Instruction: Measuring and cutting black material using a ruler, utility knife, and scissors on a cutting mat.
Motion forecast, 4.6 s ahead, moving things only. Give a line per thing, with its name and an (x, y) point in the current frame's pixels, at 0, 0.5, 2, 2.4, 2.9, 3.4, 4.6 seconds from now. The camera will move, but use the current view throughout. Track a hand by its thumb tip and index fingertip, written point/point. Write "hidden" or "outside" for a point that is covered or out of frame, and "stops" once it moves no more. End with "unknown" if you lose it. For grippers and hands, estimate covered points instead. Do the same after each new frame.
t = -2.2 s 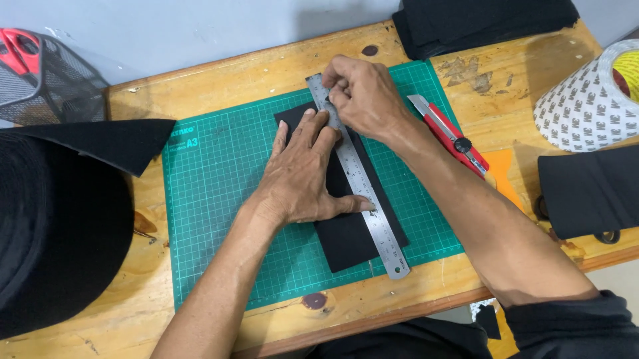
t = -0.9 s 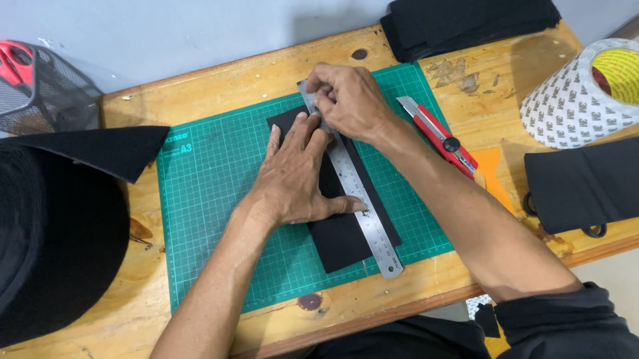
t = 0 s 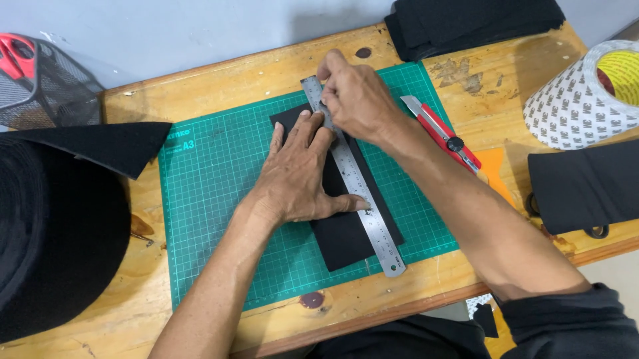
red utility knife: (443, 137) (443, 137) (392, 135) (366, 132) (363, 135) (355, 136) (365, 163)
left hand: (364, 208)/(332, 141) (370, 219)/(331, 142) (372, 219)/(332, 146) (370, 219)/(335, 137) (371, 218)/(334, 133) (370, 220)/(336, 140) (367, 216)/(335, 137)
right hand: (327, 91)/(320, 80) (398, 242)/(388, 225) (393, 156)/(396, 144) (362, 140)/(365, 101) (359, 144)/(362, 108) (348, 149)/(349, 106) (360, 175)/(358, 132)

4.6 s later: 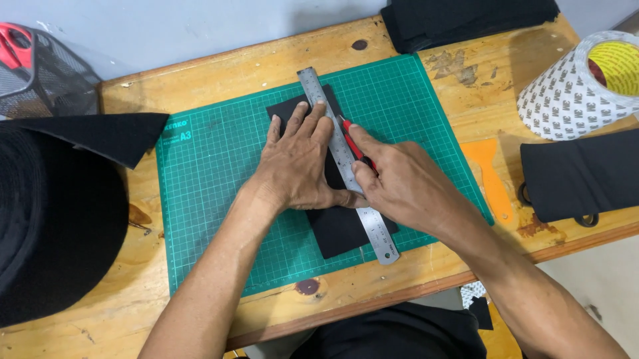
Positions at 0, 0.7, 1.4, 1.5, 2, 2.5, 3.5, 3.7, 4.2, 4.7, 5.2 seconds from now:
black rectangular fabric piece: (332, 173) (333, 173) (330, 204) (331, 204) (332, 204) (335, 175) stops
red utility knife: (359, 153) (380, 186) (407, 237) (410, 243) (422, 271) (430, 208) (352, 130) (352, 131) (358, 151) (392, 222) (410, 259)
left hand: (362, 206)/(331, 128) (366, 207)/(331, 121) (367, 210)/(335, 114) (368, 210)/(334, 119) (368, 211)/(334, 117) (368, 208)/(329, 112) (369, 206)/(331, 134) (367, 206)/(331, 136) (361, 206)/(328, 136) (368, 207)/(329, 114) (367, 207)/(329, 112)
right hand: (355, 164)/(353, 122) (372, 202)/(366, 153) (398, 260)/(381, 199) (403, 263)/(384, 207) (424, 301)/(401, 237) (432, 235)/(422, 171) (356, 137)/(351, 103) (354, 139)/(348, 105) (358, 156)/(346, 127) (386, 236)/(372, 190) (412, 308)/(401, 240)

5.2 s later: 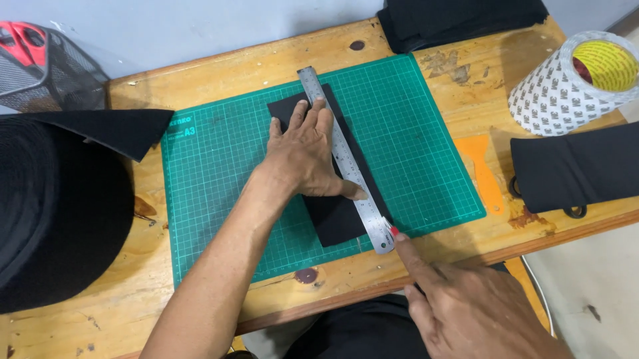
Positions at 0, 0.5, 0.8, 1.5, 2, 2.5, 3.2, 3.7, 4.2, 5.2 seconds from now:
steel ruler: (345, 161) (345, 162) (346, 161) (339, 160) (338, 160) (344, 156) (337, 158) (313, 171) (279, 178) (281, 180)
black rectangular fabric piece: (335, 171) (334, 170) (333, 169) (323, 169) (321, 163) (320, 170) (323, 172) (335, 166) (326, 167) (323, 169)
red utility knife: (407, 252) (443, 186) (418, 170) (443, 155) (443, 155) (443, 155) (443, 155) (443, 155) hidden hidden
thin black fabric strip: hidden hidden hidden (360, 156) (360, 156) (360, 156) (346, 147) stops
left hand: (365, 199)/(328, 110) (365, 198)/(325, 105) (365, 199)/(324, 106) (352, 195)/(319, 111) (341, 166)/(304, 98) (304, 129)/(276, 87) (335, 140)/(307, 89) (317, 157)/(305, 116) (278, 140)/(261, 113) (286, 103)/(288, 109)
right hand: (409, 296)/(398, 232) (439, 204)/(439, 150) (411, 185)/(417, 140) (377, 170)/(361, 151) (338, 133)/(347, 112) (323, 114)/(330, 85) (335, 112)/(327, 90) (340, 105)/(333, 90) (343, 101)/(332, 96) (335, 88)/(328, 85)

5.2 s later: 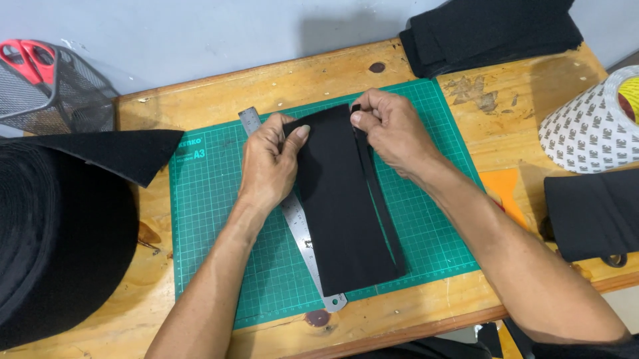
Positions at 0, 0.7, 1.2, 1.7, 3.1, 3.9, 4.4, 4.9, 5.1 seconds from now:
black rectangular fabric piece: (338, 199) (337, 195) (333, 198) (332, 196) (319, 153) (292, 135) (280, 125) (293, 122) (297, 122)
thin black fabric strip: (374, 189) (372, 185) (370, 191) (370, 189) (362, 156) (398, 104) (379, 113) (410, 114) (407, 118)
left hand: (302, 129)/(303, 135) (305, 137)/(296, 139) (305, 140)/(297, 136) (306, 141)/(301, 139) (319, 136)/(292, 110) (286, 124)/(260, 91) (271, 111)/(252, 106) (323, 151)/(291, 117) (323, 149)/(291, 116)
right hand: (354, 114)/(346, 111) (357, 123)/(351, 110) (358, 121)/(346, 114) (356, 121)/(348, 114) (353, 146)/(357, 111) (409, 116)/(385, 102) (368, 177)/(369, 183) (352, 157)/(353, 172) (354, 162)/(359, 176)

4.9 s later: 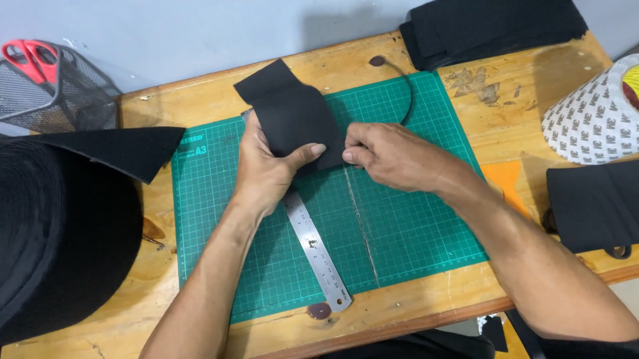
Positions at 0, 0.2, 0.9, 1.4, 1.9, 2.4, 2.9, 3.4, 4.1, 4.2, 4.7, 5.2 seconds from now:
black rectangular fabric piece: (293, 117) (297, 117) (281, 110) stops
thin black fabric strip: (410, 108) (408, 112) (413, 103) (423, 102) stops
creased black fabric sheet: (604, 206) (604, 206) (604, 206) (604, 206) outside outside outside outside outside outside outside (626, 300)
left hand: (324, 145)/(291, 112) (323, 143)/(291, 111) (312, 136)/(278, 104) (313, 142)/(276, 96) stops
right hand: (352, 151)/(353, 166) (354, 156)/(360, 170) (386, 119)/(380, 122) (536, 176)/(525, 167) (611, 227)/(608, 223) (570, 227)/(571, 222) outside (637, 197)/outside outside outside outside outside

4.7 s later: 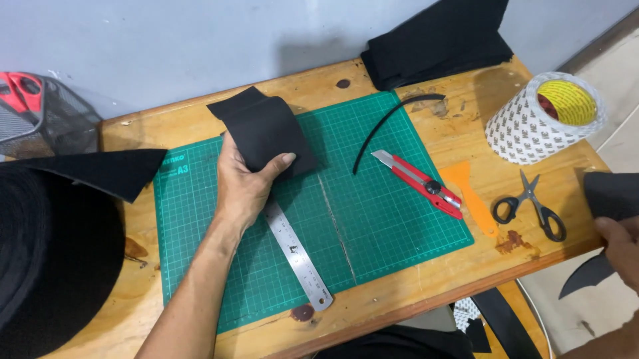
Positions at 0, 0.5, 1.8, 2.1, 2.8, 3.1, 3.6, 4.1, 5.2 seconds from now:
black rectangular fabric piece: (264, 130) (265, 130) (266, 130) (266, 130) (249, 128) (248, 127) (233, 116) (240, 121) (227, 122)
creased black fabric sheet: (613, 214) (583, 286) hidden hidden hidden hidden hidden hidden hidden
black-handled scissors: (528, 201) (528, 201) (528, 201) (528, 201) (527, 194) (529, 197) (532, 206) (324, 190) (274, 164)
left hand: (292, 156)/(257, 119) (293, 155)/(259, 120) (294, 156)/(260, 119) (294, 156)/(256, 118) (277, 146)/(238, 110) (275, 145)/(236, 113) (276, 144)/(234, 116) (270, 136)/(251, 126) (267, 120)/(240, 118)
right hand: (600, 216)/(605, 236) (584, 213)/(592, 206) unknown

